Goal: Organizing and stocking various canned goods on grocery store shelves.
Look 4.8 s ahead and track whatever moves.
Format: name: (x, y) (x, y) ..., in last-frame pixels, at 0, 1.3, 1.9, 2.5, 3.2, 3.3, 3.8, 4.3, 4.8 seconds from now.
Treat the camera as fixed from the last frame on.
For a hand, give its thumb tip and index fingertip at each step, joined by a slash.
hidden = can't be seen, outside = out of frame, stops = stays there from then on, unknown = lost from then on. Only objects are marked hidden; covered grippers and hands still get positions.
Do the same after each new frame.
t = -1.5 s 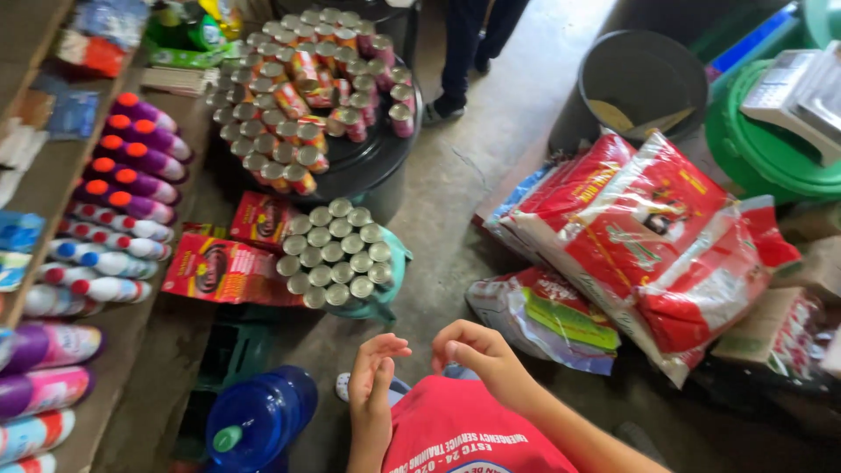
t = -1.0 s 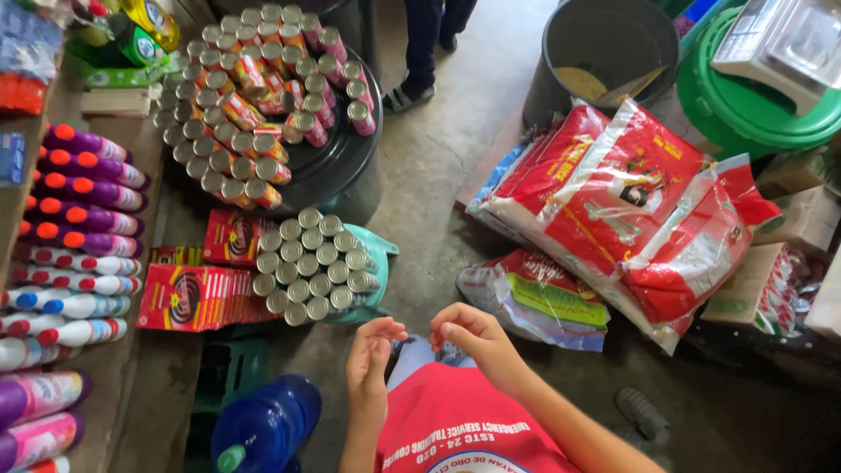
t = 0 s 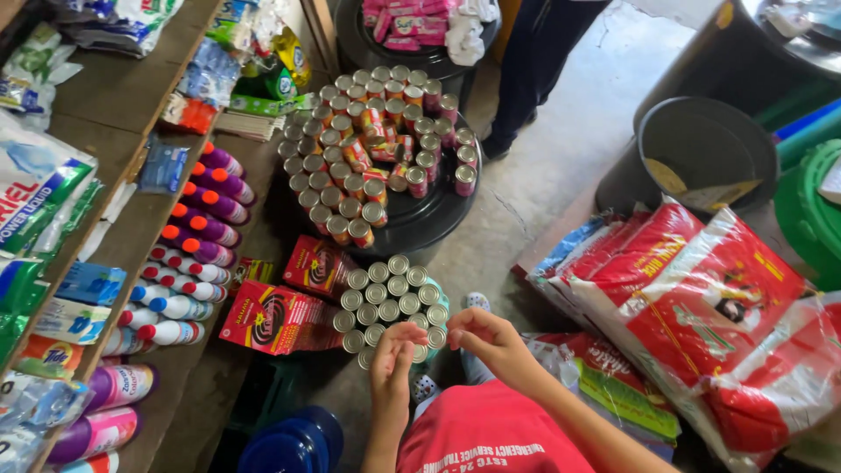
pink Bongga can: (464, 180) (450, 175) (438, 168) (405, 297) (365, 404) (349, 412) (232, 448) outside outside
left hand: (409, 341)/(415, 326) (458, 190)/(455, 186) (445, 219)/(443, 217) (424, 324)/(399, 310) (364, 442)/(390, 387) (344, 449)/(369, 388) (253, 468)/(261, 423) outside outside
right hand: (457, 335)/(449, 332) (458, 187)/(438, 164) (444, 173)/(432, 156) (414, 283)/(387, 272) (382, 411)/(326, 387) (368, 414)/(307, 394) (239, 437)/(193, 430) outside outside

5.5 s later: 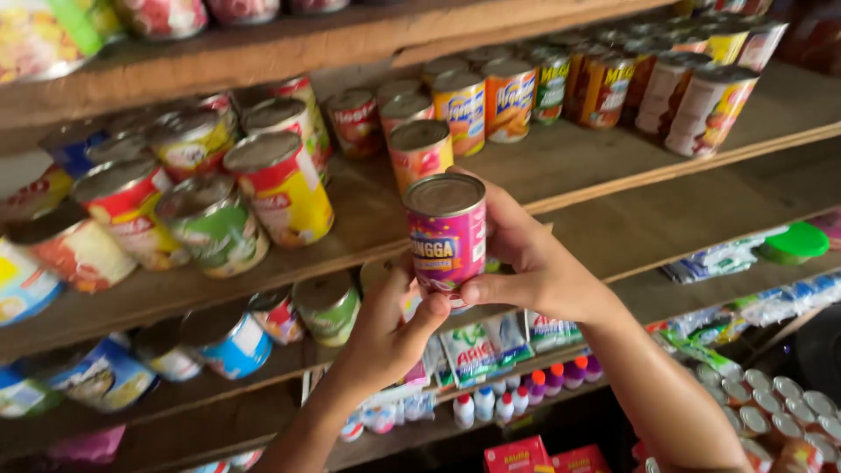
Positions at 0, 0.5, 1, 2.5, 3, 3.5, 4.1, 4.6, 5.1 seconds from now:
pink Bongga can: (447, 239) (500, 124) outside outside outside outside outside stops
left hand: (443, 302)/(446, 260) (485, 184)/(450, 125) outside (402, 7)/outside (403, 5)/outside (403, 4)/outside outside (409, 9)/(362, 25) (410, 10)/(370, 2)
right hand: (462, 300)/(455, 180) (505, 176)/(485, 109) outside outside outside outside outside outside outside

